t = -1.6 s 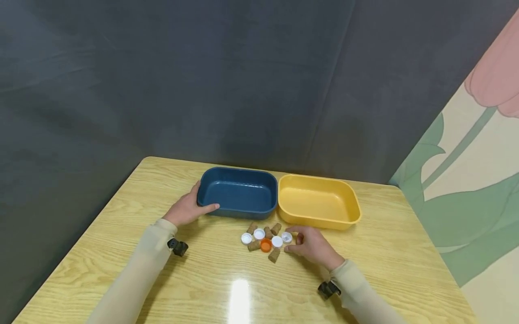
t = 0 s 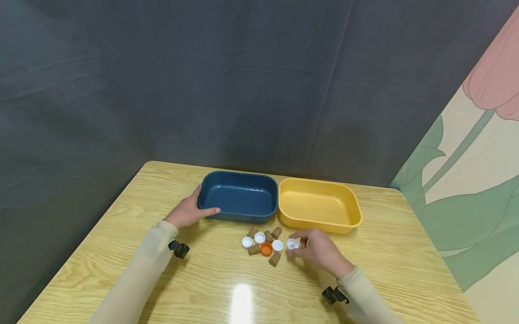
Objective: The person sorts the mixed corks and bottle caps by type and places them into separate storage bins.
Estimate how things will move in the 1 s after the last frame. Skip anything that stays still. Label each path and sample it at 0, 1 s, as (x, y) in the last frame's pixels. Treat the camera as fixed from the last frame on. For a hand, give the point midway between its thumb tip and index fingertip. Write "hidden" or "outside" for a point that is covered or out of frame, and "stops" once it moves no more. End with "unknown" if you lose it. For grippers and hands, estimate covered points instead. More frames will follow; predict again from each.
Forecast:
white bottle cap with printed inside: (293, 244) (303, 183)
right hand: (295, 247) (305, 189)

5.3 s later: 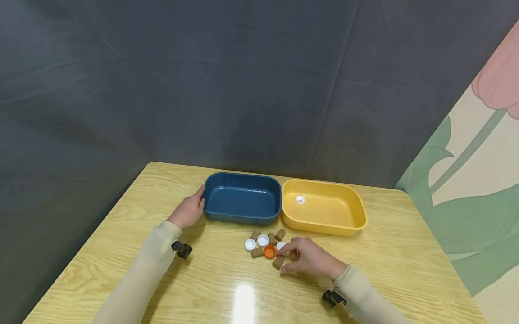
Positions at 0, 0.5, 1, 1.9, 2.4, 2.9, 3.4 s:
brown cork: (278, 262) (277, 265) (273, 266) (268, 235) (267, 207) (257, 185) (251, 177)
right hand: (283, 264) (282, 268) (280, 270) (274, 239) (273, 211) (263, 189) (256, 180)

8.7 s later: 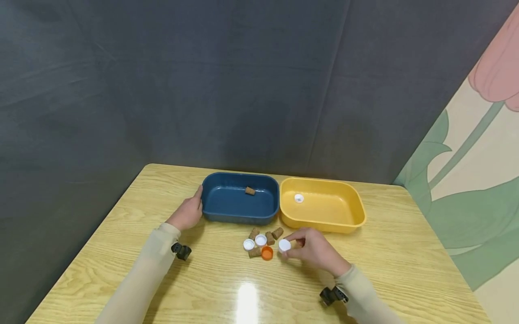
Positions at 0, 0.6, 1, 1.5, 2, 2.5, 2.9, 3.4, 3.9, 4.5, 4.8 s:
plain white bottle cap: (285, 245) (297, 229) (305, 212) (310, 192) (308, 184) (305, 186) (305, 188) (300, 196) stops
right hand: (288, 251) (302, 234) (310, 217) (316, 197) (314, 188) (311, 189) (311, 190) (311, 189) (304, 190) (278, 227) (266, 247)

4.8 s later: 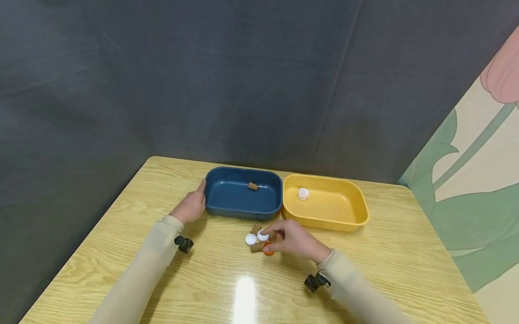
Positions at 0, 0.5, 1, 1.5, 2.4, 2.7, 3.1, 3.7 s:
brown cork: (256, 248) (256, 248) (255, 251) (253, 251) (255, 246) (258, 240) (262, 222) (262, 189)
right hand: (268, 243) (264, 251) (264, 252) (260, 255) (261, 250) (265, 244) (269, 228) (268, 194)

